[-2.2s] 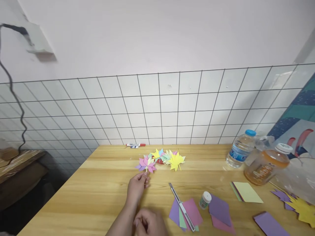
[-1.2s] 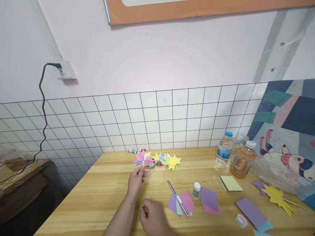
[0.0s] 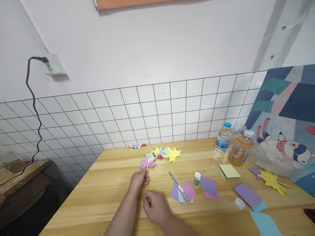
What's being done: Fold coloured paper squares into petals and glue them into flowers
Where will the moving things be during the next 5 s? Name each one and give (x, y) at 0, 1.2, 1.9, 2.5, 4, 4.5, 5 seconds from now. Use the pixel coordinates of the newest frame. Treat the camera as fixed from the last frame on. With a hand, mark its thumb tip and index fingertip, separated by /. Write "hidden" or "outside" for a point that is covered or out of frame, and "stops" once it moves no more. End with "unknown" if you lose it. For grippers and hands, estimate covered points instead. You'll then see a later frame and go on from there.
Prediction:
pink and purple paper flower: (148, 163) (144, 169) (144, 169) (144, 169) (149, 160) stops
yellow paper flower: (173, 154) (173, 154) (173, 154) (181, 153) (190, 154) (190, 154) (192, 146)
pile of multicoloured paper flowers: (158, 153) (158, 153) (158, 153) (161, 153) (173, 148) stops
left hand: (148, 168)/(148, 174) (151, 181)/(153, 180) (147, 180)/(150, 179) (148, 179)/(151, 179) (157, 171)/(157, 166) (156, 173)/(159, 172) (158, 175)/(160, 175)
right hand: (148, 201)/(145, 204) (149, 203)/(148, 206) (153, 192)/(150, 194) (161, 159)/(162, 154) unknown

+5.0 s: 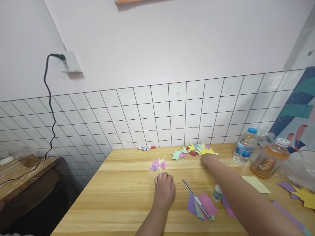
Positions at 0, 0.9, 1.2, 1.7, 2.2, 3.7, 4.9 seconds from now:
yellow paper flower: (207, 151) (220, 164) (227, 171) stops
pile of multicoloured paper flowers: (189, 151) (219, 149) (215, 150) stops
silver craft knife: (197, 200) (197, 200) (197, 200) (197, 200) (197, 200) (196, 199) (219, 209)
pink paper square: (207, 205) (207, 205) (207, 205) (208, 206) outside outside outside
purple paper square: (192, 205) (192, 205) (192, 205) (192, 205) (192, 205) (195, 205) (216, 213)
left hand: (170, 182)/(173, 181) (171, 179)/(174, 179) (169, 196)/(173, 188) outside/(176, 234) outside outside outside/(170, 233)
right hand: (194, 157)/(196, 153) (195, 154)/(196, 147) (223, 195)/(217, 186) (217, 214)/(209, 206) outside (198, 210)/(199, 203) (233, 220)/(223, 203)

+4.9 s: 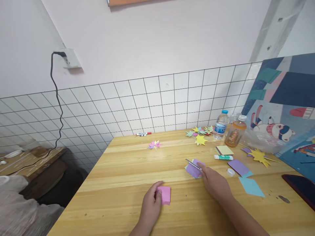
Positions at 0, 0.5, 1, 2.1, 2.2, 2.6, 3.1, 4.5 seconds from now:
silver craft knife: (196, 167) (205, 166) hidden (206, 167) stops
pink paper square: (164, 195) (163, 195) (149, 171) (149, 170) (149, 170) (156, 171) (170, 174) (172, 176)
left hand: (160, 190)/(163, 183) (162, 190)/(162, 184) (147, 168)/(147, 162) (147, 169)/(148, 164) (148, 169)/(148, 163) (155, 168)/(154, 165) (169, 174)/(168, 172) (171, 178)/(171, 181)
right hand: (204, 170)/(200, 163) (208, 171)/(206, 164) (186, 148)/(181, 140) (200, 141)/(198, 137) (198, 147)/(196, 142) (179, 179)/(174, 169) (175, 180)/(171, 179) (175, 175)/(177, 174)

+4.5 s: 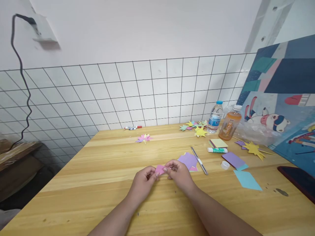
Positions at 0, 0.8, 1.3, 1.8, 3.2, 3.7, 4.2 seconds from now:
left hand: (159, 172)/(159, 176) (154, 167)/(159, 167) (156, 170)/(156, 166) (157, 172)/(157, 169) (162, 174)/(160, 180) (162, 172)/(162, 179) (164, 175)/(162, 182)
right hand: (163, 168)/(165, 168) (167, 166)/(166, 164) (168, 171)/(163, 158) (165, 179)/(159, 172) (165, 168)/(166, 171) stops

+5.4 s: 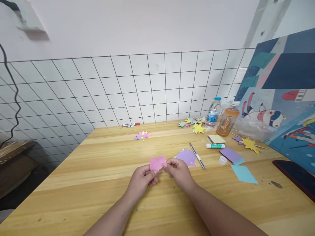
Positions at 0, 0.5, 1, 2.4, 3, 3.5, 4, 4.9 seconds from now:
pink paper square: (157, 164) (163, 158) (160, 164) (163, 174) (163, 175) (162, 172) (162, 164) (160, 178)
left hand: (160, 169)/(158, 174) (159, 170)/(158, 167) (160, 175)/(156, 179) (157, 169)/(157, 176) (159, 172)/(159, 179) (157, 172)/(158, 176) (156, 167)/(157, 172) (159, 171)/(158, 169)
right hand: (164, 162)/(166, 168) (169, 158)/(171, 164) (166, 164)/(167, 156) (166, 170)/(162, 172) (162, 169)/(162, 172) (163, 166)/(164, 169) (162, 165)/(162, 163) (161, 171)/(162, 171)

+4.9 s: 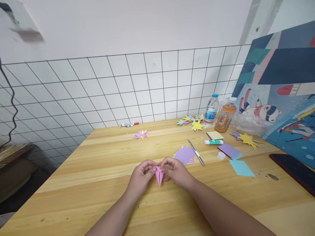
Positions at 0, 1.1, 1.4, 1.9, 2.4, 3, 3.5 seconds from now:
pink paper square: (159, 175) (161, 176) (157, 168) (158, 171) stops
left hand: (158, 168)/(157, 166) (159, 167)/(158, 173) (154, 163)/(154, 168) (158, 166)/(158, 170) (158, 166)/(158, 170) (160, 169)/(160, 168) (159, 170)/(161, 168)
right hand: (161, 169)/(161, 169) (161, 167)/(162, 171) (160, 173)/(160, 160) (160, 173)/(156, 169) (161, 170)/(155, 168) (161, 170)/(156, 160) (166, 167)/(159, 157)

